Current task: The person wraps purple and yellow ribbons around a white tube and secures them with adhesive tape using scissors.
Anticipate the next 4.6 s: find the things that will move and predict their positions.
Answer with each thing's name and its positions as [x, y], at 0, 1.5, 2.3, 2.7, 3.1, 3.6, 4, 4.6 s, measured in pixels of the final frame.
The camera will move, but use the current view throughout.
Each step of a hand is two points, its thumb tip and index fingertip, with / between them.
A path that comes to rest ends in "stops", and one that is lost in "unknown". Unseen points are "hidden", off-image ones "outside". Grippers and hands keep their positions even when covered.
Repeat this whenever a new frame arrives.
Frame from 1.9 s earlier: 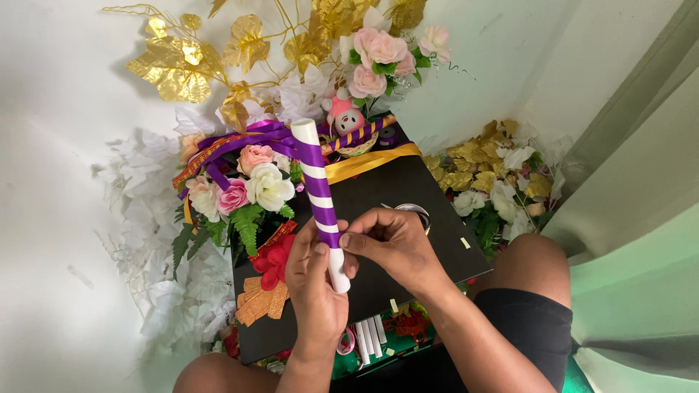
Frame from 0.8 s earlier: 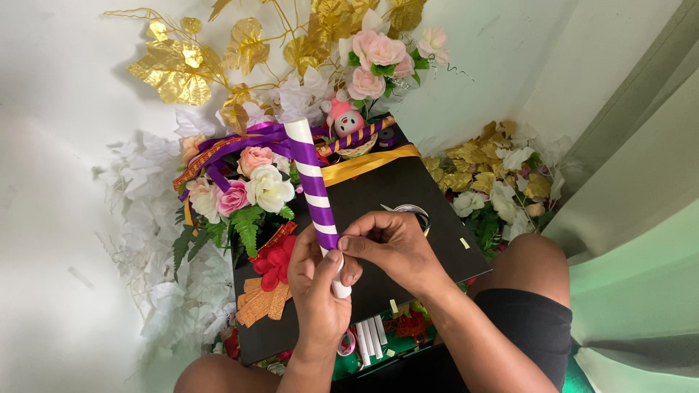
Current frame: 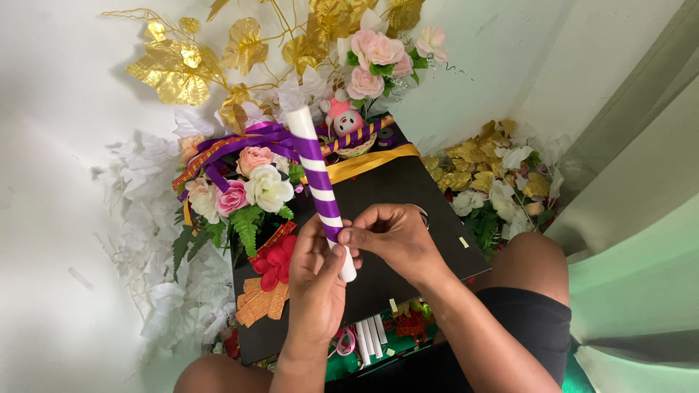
white tube wrapped in purple ribbon: [321, 194] [315, 202] [315, 201] [302, 199] [294, 202] [289, 204] [284, 201] [281, 205]
left hand: [341, 248]/[333, 214] [323, 239]/[331, 218] [323, 239]/[327, 212] [322, 236]/[326, 214] [311, 235]/[309, 211] [321, 237]/[310, 216] [316, 237]/[300, 213] [305, 236]/[298, 206]
right hand: [341, 234]/[349, 239] [342, 241]/[335, 241] [339, 243]/[342, 242] [334, 247]/[346, 248] [333, 246]/[339, 245] [328, 251]/[339, 253] [333, 248]/[335, 249] [334, 254]/[338, 248]

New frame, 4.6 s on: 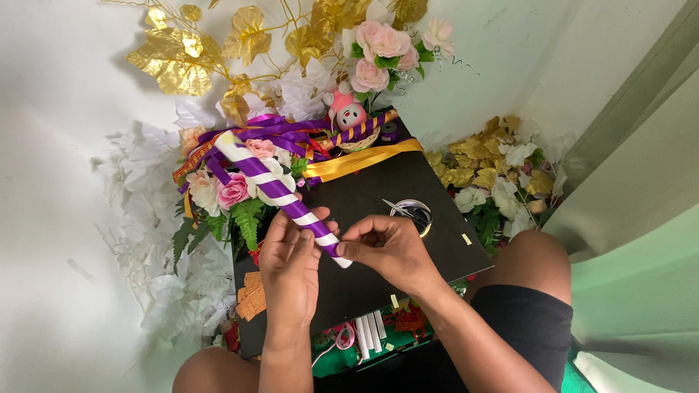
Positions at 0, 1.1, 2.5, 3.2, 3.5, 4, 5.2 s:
white tube wrapped in purple ribbon: [284, 199] [286, 197] [292, 193] [294, 190] [296, 188] [298, 187] [301, 191]
small piece of yellow tape: [394, 300] [394, 300] [375, 239] [360, 250] hidden hidden hidden
left hand: [308, 231]/[302, 200] [337, 246]/[321, 203] [343, 249]/[329, 204] [343, 248]/[320, 196] [346, 249]/[321, 198] stops
right hand: [338, 249]/[342, 243] [362, 232]/[353, 229] [383, 251]/[379, 241] [364, 254]/[359, 242] [366, 253]/[359, 211] [364, 248]/[364, 211] [362, 249]/[367, 219]

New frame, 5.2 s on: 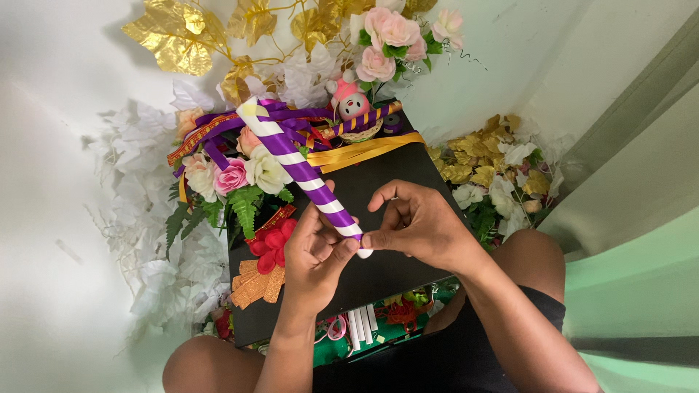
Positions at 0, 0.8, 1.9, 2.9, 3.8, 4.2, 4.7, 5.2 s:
white tube wrapped in purple ribbon: [306, 178] [314, 171] [346, 222] [350, 222] [364, 220] stops
roll of yellow adhesive tape: [410, 207] [410, 207] [410, 207] [410, 207] [376, 253] [379, 251] [385, 267] [392, 272]
small black-handled scissors: [406, 204] [406, 204] [406, 204] [412, 227] [424, 226] [458, 213] stops
left hand: [355, 241]/[328, 187] [356, 243]/[322, 184] [366, 275]/[349, 233] [356, 260]/[341, 230] [409, 287]/[365, 218] [408, 279]/[362, 223] [417, 291]/[384, 233] [424, 298]/[388, 231]
right hand: [366, 240]/[372, 210] [365, 250]/[360, 210] [423, 197]/[413, 191] [419, 239]/[407, 217] [421, 243]/[422, 233] [416, 251]/[399, 249] [408, 273]/[404, 255] [419, 268]/[416, 263]

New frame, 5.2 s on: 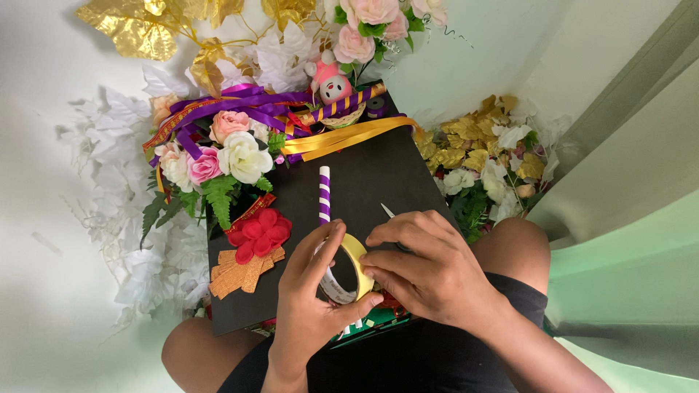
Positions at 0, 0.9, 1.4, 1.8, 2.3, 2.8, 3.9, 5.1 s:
roll of yellow adhesive tape: [345, 269] [353, 286] [323, 267] [388, 282] [372, 281] [368, 277] [368, 282] [359, 275]
small black-handled scissors: [389, 213] [389, 213] [389, 213] [389, 213] [389, 213] hidden hidden [425, 248]
left hand: [381, 294]/[343, 226] [384, 314]/[362, 243] [357, 273]/[320, 256] [367, 291]/[351, 242] [387, 316]/[368, 243] [392, 304]/[344, 229] [390, 310]/[368, 260] [375, 313]/[355, 246]
right hand: [368, 266]/[365, 260] [373, 255]/[376, 256] [362, 296]/[358, 247] [375, 259]/[362, 238] [372, 251]/[380, 233] [367, 252]/[363, 253] [356, 247]/[355, 238] [442, 291]/[417, 252]

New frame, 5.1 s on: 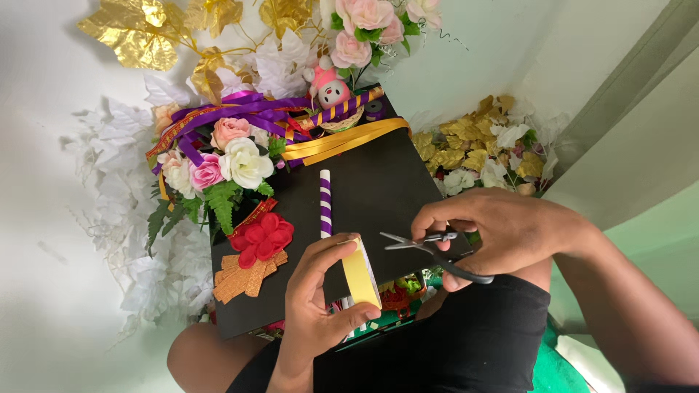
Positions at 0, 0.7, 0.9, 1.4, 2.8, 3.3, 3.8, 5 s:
roll of yellow adhesive tape: [360, 274] [372, 287] [372, 288] [367, 271] [392, 192] stops
small black-handled scissors: [424, 246] [408, 260] [408, 258] [406, 262] [378, 223] [378, 255] [372, 271] [371, 270]
left hand: [377, 311]/[355, 246] [393, 322]/[373, 255] [392, 320]/[371, 254] [386, 311]/[342, 239] [357, 246]/[341, 220] [338, 236]/[341, 245] [344, 239]/[348, 251] [345, 241]/[348, 252]
right hand: [443, 288]/[417, 250] [425, 286]/[398, 258] [428, 272]/[395, 252] [417, 304]/[389, 257] [361, 240]/[363, 222] [356, 278]/[357, 263] [351, 297]/[346, 270] [353, 300]/[348, 270]

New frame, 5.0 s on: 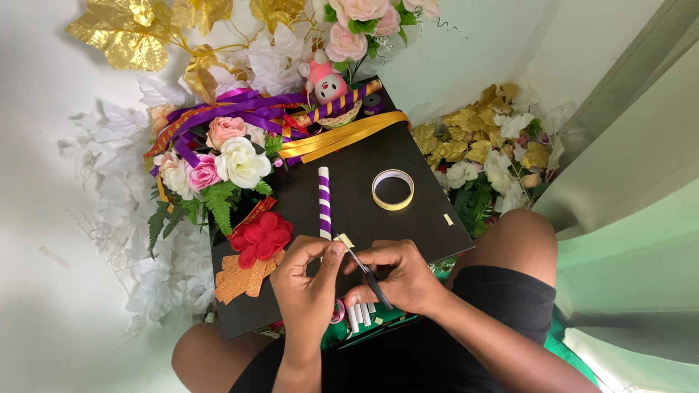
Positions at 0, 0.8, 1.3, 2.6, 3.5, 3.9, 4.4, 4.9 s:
small black-handled scissors: [367, 272] [384, 277] [386, 244] [392, 191] stops
yellow satin ribbon: [344, 134] [344, 134] [344, 134] [344, 134] [344, 134] [344, 134] [347, 134] [356, 118]
small piece of yellow tape: [346, 240] [352, 265] [334, 243] [384, 273] [391, 274] stops
small piece of yellow tape: [340, 241] [330, 221] [309, 216] [302, 215] [354, 244] [390, 239] [385, 244] [385, 245]
left hand: [339, 244]/[343, 254] [339, 257]/[334, 226] [325, 241]/[313, 220] [318, 243]/[306, 218] [353, 248]/[351, 250] [327, 184]/[328, 186] [317, 156]/[321, 158] [327, 119]/[327, 122]
right hand: [350, 303]/[344, 272] [379, 307]/[367, 275] [380, 271]/[367, 229] [379, 259]/[386, 267] [356, 245]/[354, 243] [391, 227]/[388, 230] [387, 242]/[388, 242] [387, 239]/[387, 240]

